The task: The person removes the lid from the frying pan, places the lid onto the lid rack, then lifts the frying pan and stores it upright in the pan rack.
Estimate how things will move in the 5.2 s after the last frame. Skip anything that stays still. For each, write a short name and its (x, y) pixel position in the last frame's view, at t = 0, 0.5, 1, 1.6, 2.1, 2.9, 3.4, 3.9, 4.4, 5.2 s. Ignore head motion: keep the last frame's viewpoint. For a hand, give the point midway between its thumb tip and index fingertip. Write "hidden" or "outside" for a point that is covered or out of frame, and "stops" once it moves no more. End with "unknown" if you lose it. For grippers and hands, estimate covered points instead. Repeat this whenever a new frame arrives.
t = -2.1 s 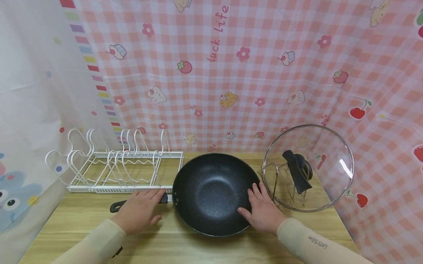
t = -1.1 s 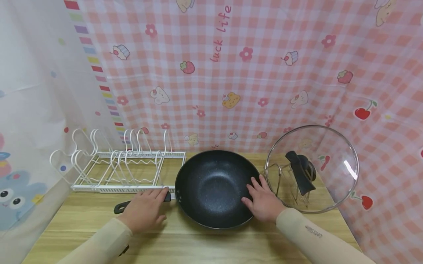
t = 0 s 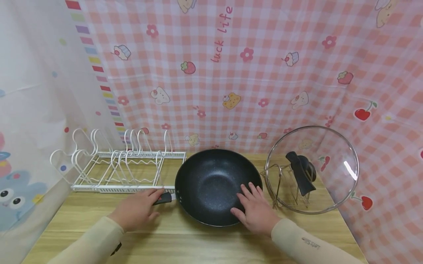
black frying pan: (218, 188) (218, 187) (218, 184) (217, 183) (217, 183) (220, 179) (219, 178) stops
left hand: (164, 197) (165, 195) (166, 197) (167, 199) (168, 199) (174, 199) unknown

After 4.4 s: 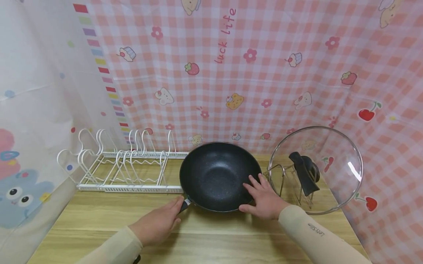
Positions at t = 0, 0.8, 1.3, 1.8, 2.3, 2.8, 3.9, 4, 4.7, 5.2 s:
left hand: (182, 204) (185, 208) (188, 211) (191, 214) (191, 215) (194, 219) (205, 226) (205, 226) (211, 229) (212, 230)

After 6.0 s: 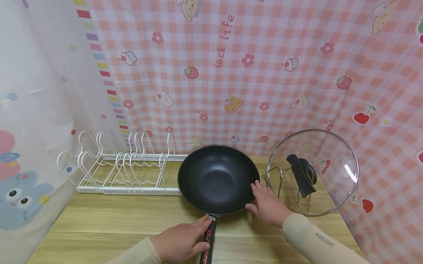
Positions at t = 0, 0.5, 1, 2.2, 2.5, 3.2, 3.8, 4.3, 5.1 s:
left hand: (211, 229) (213, 227) (216, 226) (215, 218) (217, 218) (218, 216) (223, 216) (227, 213) (229, 214)
right hand: (247, 192) (248, 191) (250, 189) (234, 216) (225, 224) (210, 242) (207, 246) (206, 239) (213, 246)

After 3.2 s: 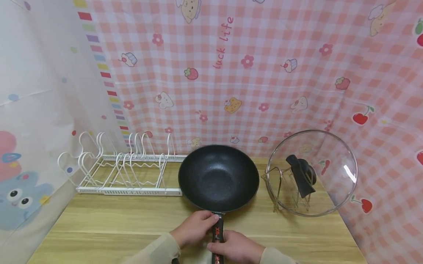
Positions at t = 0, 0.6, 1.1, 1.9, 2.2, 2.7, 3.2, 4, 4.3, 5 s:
left hand: (218, 216) (223, 216) (227, 213) (228, 215) (228, 215) (227, 218) (227, 219) (227, 217) stops

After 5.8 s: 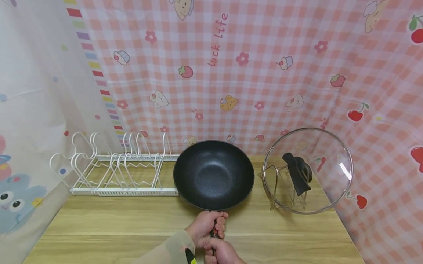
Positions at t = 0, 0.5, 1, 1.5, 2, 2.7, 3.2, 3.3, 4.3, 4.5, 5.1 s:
black frying pan: (213, 176) (213, 175) (214, 174) (214, 172) (214, 171) (214, 169) (215, 167) (215, 167) (215, 166) stops
left hand: (223, 211) (223, 210) (224, 209) (224, 209) (224, 207) (224, 205) (224, 203) stops
right hand: (209, 244) (209, 244) (209, 243) (209, 242) (209, 241) (209, 239) (209, 238) stops

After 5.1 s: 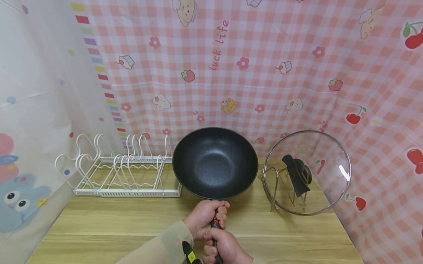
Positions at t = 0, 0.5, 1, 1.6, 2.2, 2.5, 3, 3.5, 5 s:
black frying pan: (215, 164) (216, 163) (216, 161) (216, 160) (216, 159) (216, 158) (216, 156) (216, 155) (215, 151)
left hand: (225, 201) (225, 200) (225, 198) (225, 198) (225, 197) (225, 196) (225, 194) stops

